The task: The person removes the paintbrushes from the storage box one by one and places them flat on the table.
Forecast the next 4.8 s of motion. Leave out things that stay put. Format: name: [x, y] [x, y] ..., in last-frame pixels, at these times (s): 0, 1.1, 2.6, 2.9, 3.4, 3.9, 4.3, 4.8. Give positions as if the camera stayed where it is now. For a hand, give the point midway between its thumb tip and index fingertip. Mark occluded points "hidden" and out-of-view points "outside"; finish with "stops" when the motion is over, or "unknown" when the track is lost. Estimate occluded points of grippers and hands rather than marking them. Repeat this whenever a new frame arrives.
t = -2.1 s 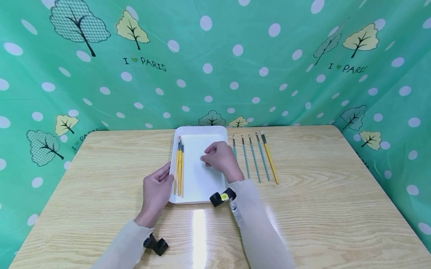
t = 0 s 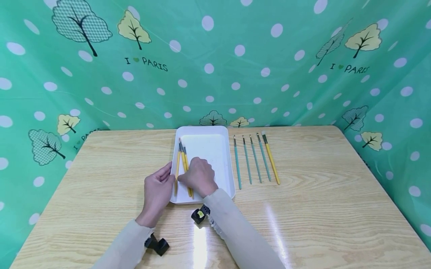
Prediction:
thin yellow paintbrush: [188, 170] [194, 166] [212, 160] [216, 157] [225, 153] [235, 153] [242, 151] [252, 150]
right hand: [181, 179] [190, 169] [207, 158] [213, 155] [221, 152] [231, 149] [239, 148] [249, 147]

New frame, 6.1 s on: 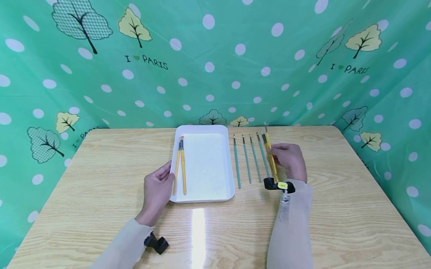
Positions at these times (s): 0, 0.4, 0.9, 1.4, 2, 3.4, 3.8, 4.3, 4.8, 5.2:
thin yellow paintbrush: [271, 150] [276, 151] [279, 153] [278, 155] [278, 157] hidden hidden [278, 157] stops
right hand: [269, 150] [275, 151] [279, 154] [277, 157] [278, 159] [258, 144] [246, 142] [231, 143] [213, 150] [201, 155]

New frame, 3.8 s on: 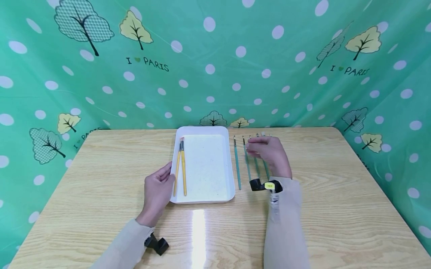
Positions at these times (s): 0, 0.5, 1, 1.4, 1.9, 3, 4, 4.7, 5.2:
thick yellow paintbrush: [184, 167] [184, 167] [184, 167] [184, 167] [184, 167] [183, 166] [187, 168] [189, 164] [194, 160]
right hand: [246, 144] [231, 144] [214, 151] [202, 156] [188, 161] [180, 171] [182, 176] [186, 170] [190, 166]

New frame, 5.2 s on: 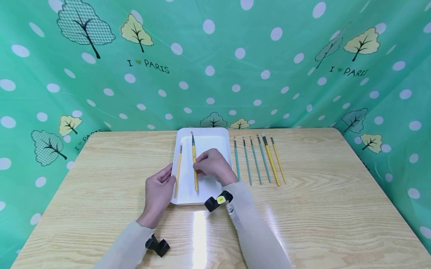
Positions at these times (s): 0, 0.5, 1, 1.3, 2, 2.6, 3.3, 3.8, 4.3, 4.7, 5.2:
thick yellow paintbrush: [195, 161] [200, 159] [206, 158] [210, 156] [223, 153] [234, 151] [249, 150] [259, 150] [266, 150] [271, 149] [277, 150]
right hand: [191, 167] [197, 164] [204, 161] [207, 160] [220, 155] [232, 151] [246, 150] [257, 150] [264, 150] [271, 150] [278, 151]

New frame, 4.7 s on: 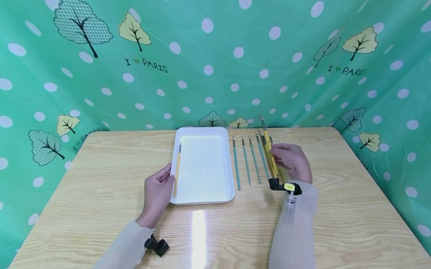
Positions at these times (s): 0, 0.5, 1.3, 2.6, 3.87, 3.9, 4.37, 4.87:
thick yellow paintbrush: [270, 149] [275, 149] [286, 152] [285, 155] stops
right hand: [270, 149] [276, 151] [287, 154] [286, 159] [281, 152] [280, 152] [268, 144] [257, 142]

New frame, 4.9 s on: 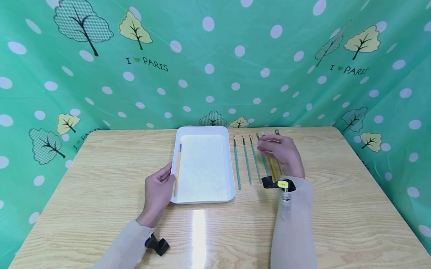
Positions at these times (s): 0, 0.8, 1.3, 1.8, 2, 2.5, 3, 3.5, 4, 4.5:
right hand: [258, 141] [240, 142] [228, 144] [216, 149] [211, 151] [201, 155] [191, 160] [182, 167] [178, 172] [176, 173]

